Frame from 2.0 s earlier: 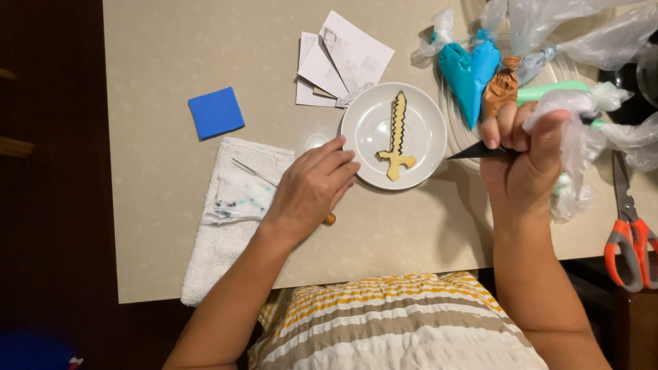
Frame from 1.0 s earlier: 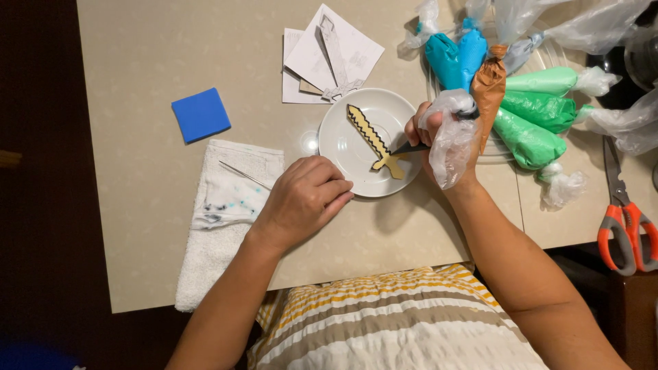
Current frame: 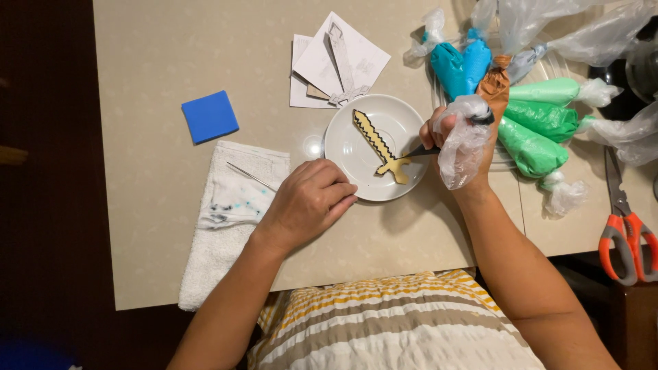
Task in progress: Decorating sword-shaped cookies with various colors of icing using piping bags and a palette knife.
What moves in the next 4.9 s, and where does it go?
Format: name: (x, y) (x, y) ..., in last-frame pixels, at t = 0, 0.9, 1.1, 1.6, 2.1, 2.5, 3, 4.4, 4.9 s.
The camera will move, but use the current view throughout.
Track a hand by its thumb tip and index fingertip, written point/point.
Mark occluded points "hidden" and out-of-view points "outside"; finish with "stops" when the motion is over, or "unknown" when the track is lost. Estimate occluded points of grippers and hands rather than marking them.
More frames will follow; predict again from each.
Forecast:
black icing piping bag: (452, 140) (450, 137) (450, 137) (462, 138) (460, 139) (457, 144) (454, 148) (445, 151) (445, 153)
right hand: (488, 106)/(458, 128) (494, 98)/(462, 112) (498, 99)/(461, 116) (464, 116)/(462, 126) (459, 117)/(463, 130) (454, 124)/(456, 133) (457, 129)/(450, 135) (434, 126)/(490, 85) (436, 133)/(496, 84)

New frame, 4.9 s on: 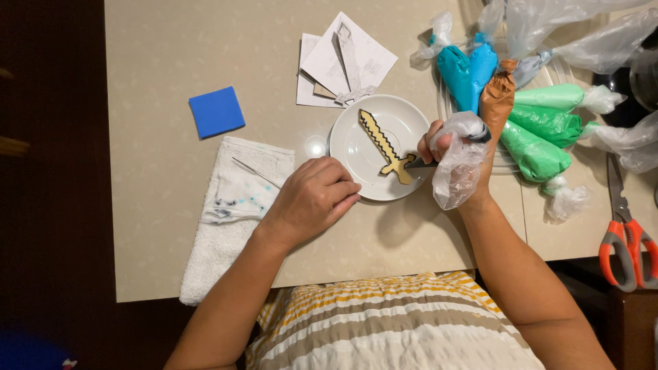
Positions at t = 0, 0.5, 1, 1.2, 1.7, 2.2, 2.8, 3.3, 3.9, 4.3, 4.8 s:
black icing piping bag: (450, 155) (454, 159) (455, 162) (455, 162) (459, 163) (458, 169) (451, 170) (444, 167) (446, 163) (444, 162) (440, 153)
right hand: (442, 134)/(503, 88) (441, 143)/(501, 88) (457, 147)/(451, 152) (453, 149)/(451, 153) (457, 148)/(455, 154) (469, 151)/(456, 164) (442, 159)/(468, 107) (427, 152)/(434, 160) (460, 121)/(443, 141) (461, 118)/(439, 141) (460, 123)/(434, 141)

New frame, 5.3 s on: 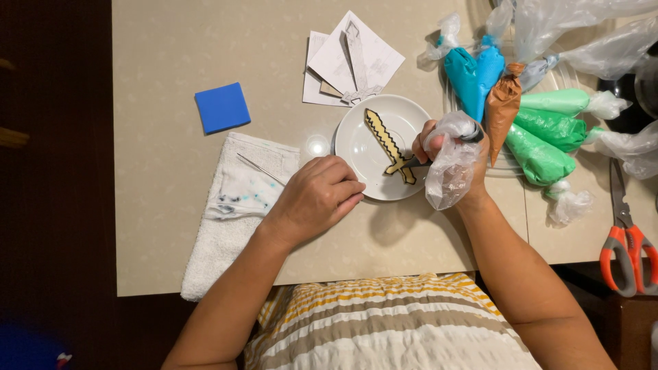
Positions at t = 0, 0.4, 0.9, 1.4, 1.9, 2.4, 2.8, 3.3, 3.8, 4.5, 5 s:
black icing piping bag: (445, 153) (471, 155) (434, 220) (388, 301) (270, 291) (285, 218) (242, 236) (241, 225) (225, 224) stops
white plate with sword cookie: (387, 147) (387, 147) (387, 147) (387, 147) (387, 147) (387, 147) (387, 147) (387, 147) (387, 147) (389, 147) (376, 157)
wooden-handled scribe needle tool: (271, 176) (271, 176) (271, 176) (271, 176) (271, 176) (322, 178) (524, 157) (559, 150) (519, 158) (505, 159) (463, 189)
left hand: (358, 198)/(358, 190) (360, 199)/(359, 191) (362, 202)/(364, 189) (361, 313)/(370, 253) (249, 292)/(270, 273) (275, 222)/(284, 220) (221, 250)/(241, 239) (217, 234)/(236, 225) (203, 234)/(216, 213) (336, 145)/(336, 113) (338, 119)/(344, 82)
right hand: (463, 126)/(443, 144) (494, 135)/(472, 152) outside (409, 340)/(381, 289) (355, 273)/(332, 268) (340, 207)/(336, 180) (520, 176)/(516, 164) (559, 174)/(561, 155) (536, 165)/(538, 153) (518, 172)/(522, 157) (482, 203)/(478, 183)

